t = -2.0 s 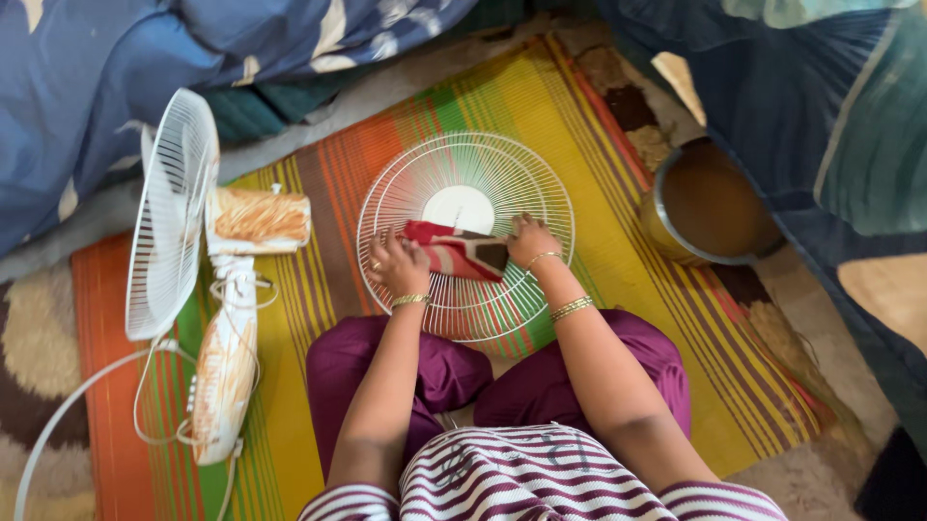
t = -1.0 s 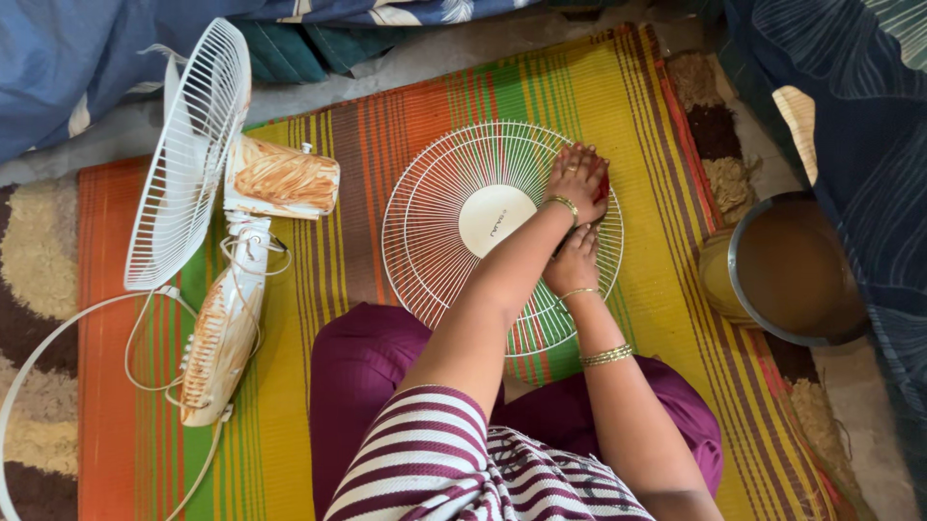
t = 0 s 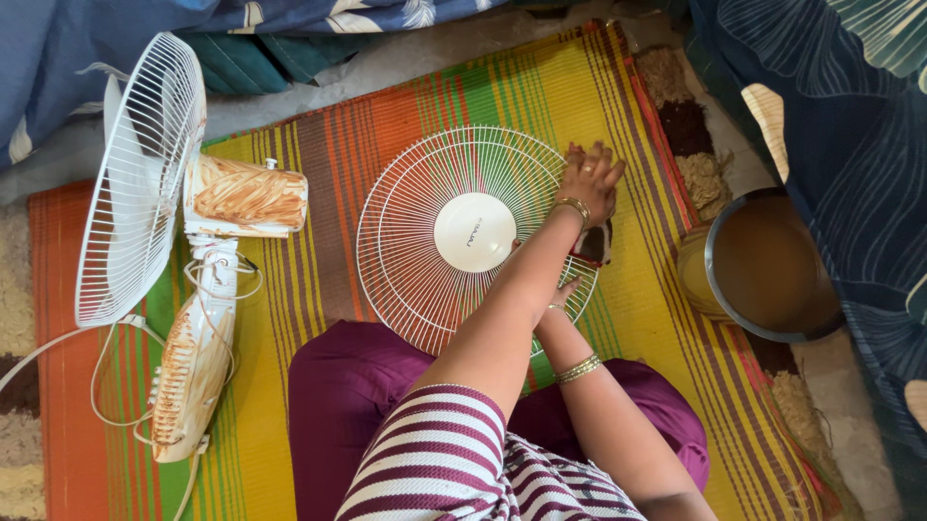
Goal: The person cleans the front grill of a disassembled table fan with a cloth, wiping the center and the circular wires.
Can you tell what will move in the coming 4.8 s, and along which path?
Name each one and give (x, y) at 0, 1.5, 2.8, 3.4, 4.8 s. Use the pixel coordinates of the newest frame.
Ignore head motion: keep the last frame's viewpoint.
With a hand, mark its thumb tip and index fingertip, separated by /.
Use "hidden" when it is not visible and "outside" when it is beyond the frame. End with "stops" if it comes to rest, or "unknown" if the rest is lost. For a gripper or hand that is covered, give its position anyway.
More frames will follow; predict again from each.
white round wire fan grill: (475, 237) (461, 236) stops
red patterned cloth: (594, 234) (562, 175) (481, 157) (448, 161) (454, 234)
left hand: (613, 194)/(624, 155) (546, 150)/(542, 127) (461, 136)/(460, 113) (422, 139)/(399, 124) (443, 219)/(427, 184)
right hand: (500, 294)/(519, 251) (499, 294)/(520, 246) (487, 304)/(535, 238) stops

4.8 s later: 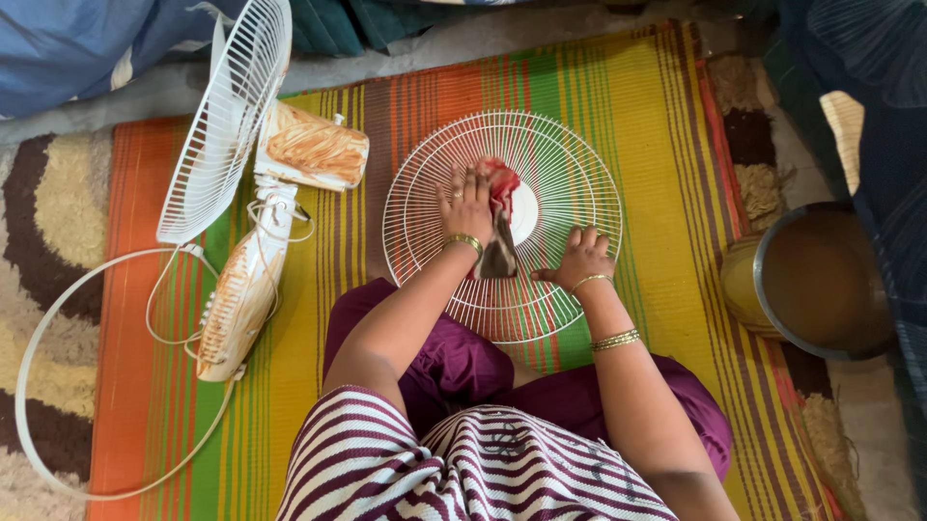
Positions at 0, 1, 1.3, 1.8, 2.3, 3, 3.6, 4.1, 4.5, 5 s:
white round wire fan grill: (503, 221) (525, 219) (528, 215) (517, 213) (509, 230) (523, 199) (536, 208) (522, 216) (526, 208) (526, 208)
red patterned cloth: (497, 214) (618, 336) (633, 334) (624, 306) (496, 227) (523, 256) (547, 288) (562, 361) (582, 310) (621, 284)
left hand: (488, 198)/(478, 163) (660, 289)/(665, 246) (670, 304)/(668, 281) (641, 290)/(641, 233) (478, 220)/(468, 174) (455, 231)/(445, 217) (476, 292)/(462, 267) (462, 370)/(451, 343) (428, 389)/(414, 359) (442, 348)/(437, 328)
right hand: (529, 278)/(581, 226) (638, 261)/(649, 244) (635, 238)/(649, 233) (660, 202)/(667, 198) (540, 256)/(538, 224) (535, 271)/(541, 262) (588, 317)/(613, 301) (582, 348)/(593, 339) (635, 270)/(629, 261) (638, 254)/(651, 232)

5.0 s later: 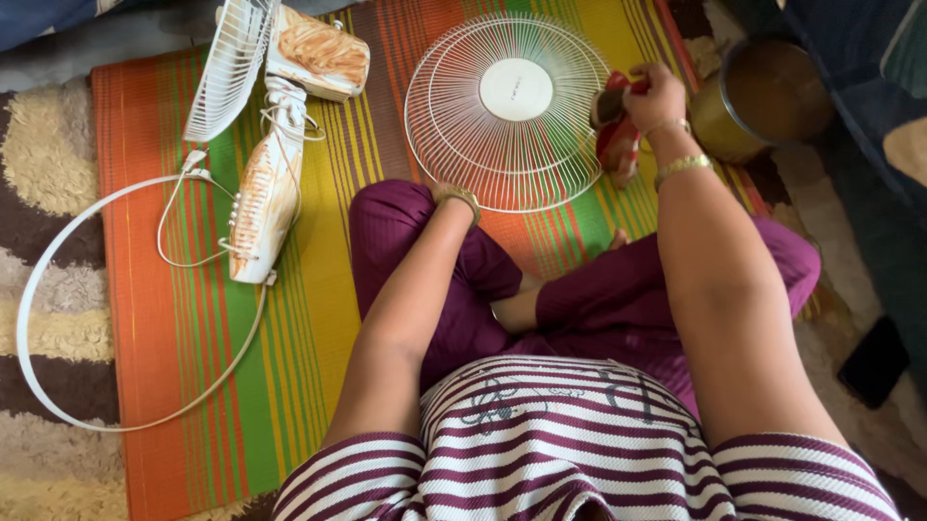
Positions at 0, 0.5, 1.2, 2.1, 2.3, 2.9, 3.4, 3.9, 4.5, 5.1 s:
white round wire fan grill: (514, 101) (509, 88) (511, 96) (512, 98) (529, 101) (540, 105) (537, 107) stops
red patterned cloth: (616, 126) (571, 101) (556, 114) (550, 117) (570, 106) (573, 172) (571, 172) (568, 173) (568, 170) (550, 157)
left hand: (471, 209)/(463, 200) (479, 128)/(461, 131) (462, 128)/(457, 130) (464, 138)/(457, 122) (486, 141)/(483, 129) (500, 151)/(500, 136) (501, 151)/(496, 135) (498, 154)/(490, 142) (494, 161)/(493, 140) (493, 164)/(490, 139)
right hand: (627, 93)/(635, 73) (577, 102)/(576, 82) (554, 127)/(557, 107) (550, 127)/(558, 109) (565, 114)/(575, 107) (556, 168)/(558, 124) (556, 167)/(557, 122) (553, 168)/(554, 123) (552, 159)/(553, 124) (533, 151)/(536, 133)

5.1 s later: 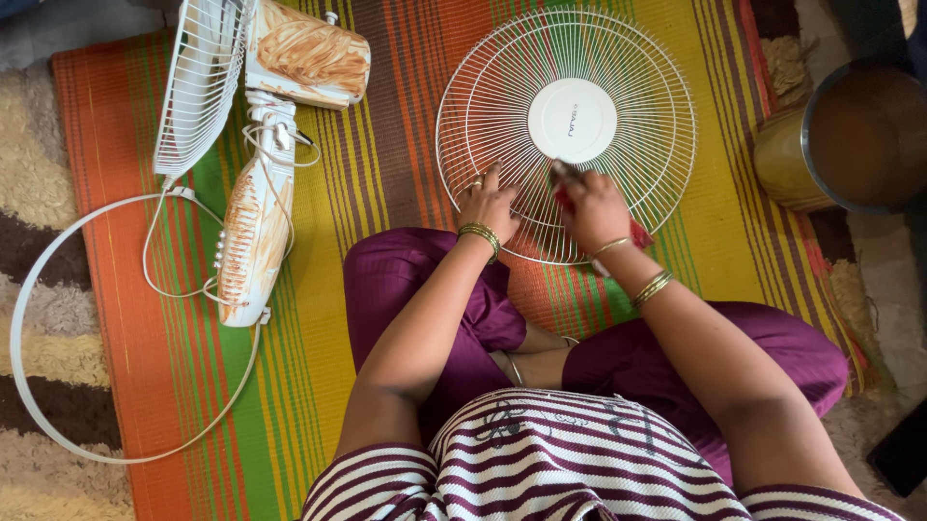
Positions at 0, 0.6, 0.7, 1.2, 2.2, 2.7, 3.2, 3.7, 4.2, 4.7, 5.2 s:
red patterned cloth: (587, 214) (575, 226) (586, 238) (571, 226) (581, 245) (575, 251) (587, 236) (579, 238) (572, 257) (576, 241) (575, 258)
left hand: (516, 224)/(513, 190) (511, 222)/(514, 186) (509, 222)/(516, 182) (508, 220)/(507, 191) (516, 202)/(516, 185) (517, 198)/(516, 185) (518, 198)/(518, 188) (510, 195)/(490, 153) (511, 204)/(497, 160) (517, 209)/(500, 165) (498, 192)/(451, 185)
right hand: (566, 206)/(570, 182) (557, 203)/(560, 174) (554, 227)/(555, 197) (566, 207)/(564, 174) (547, 228)/(551, 214) (564, 236)/(569, 213) (572, 213)/(569, 161) (567, 223)/(576, 162) (562, 242)/(575, 201) (567, 185)/(578, 172) (577, 284)/(580, 237)

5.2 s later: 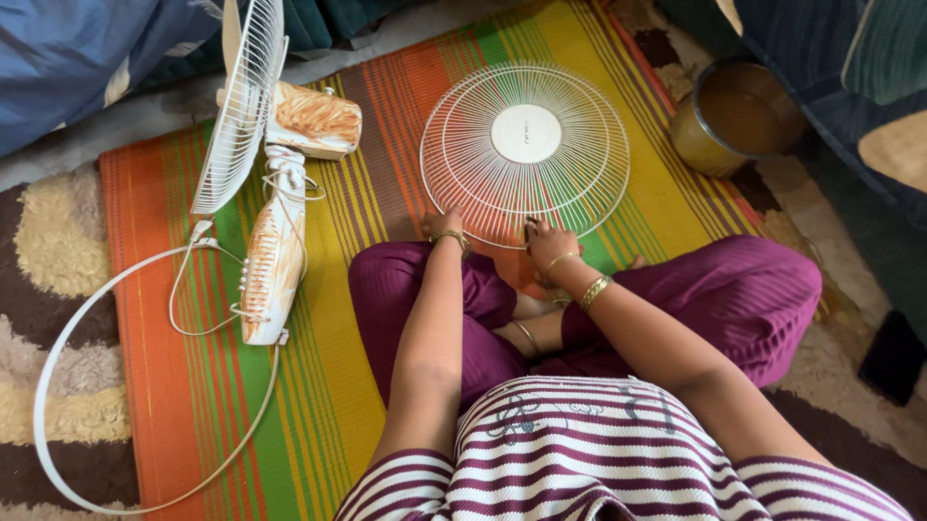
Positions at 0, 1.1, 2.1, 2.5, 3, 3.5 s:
white round wire fan grill: (526, 146) (511, 160) (558, 147) (557, 114) (545, 31) (518, 117)
red patterned cloth: (536, 243) (548, 266) (618, 250) (587, 223) (538, 203) (657, 157)
left hand: (464, 206)/(425, 209) (518, 236)/(502, 247) (559, 167)/(541, 141) (571, 153)/(528, 132) (610, 143)/(607, 118) (556, 200)/(562, 201)
right hand: (542, 265)/(537, 225) (544, 248)/(553, 237) (623, 221)/(623, 202) (597, 200)/(616, 179) (576, 180)/(566, 170) (673, 147)/(699, 132)

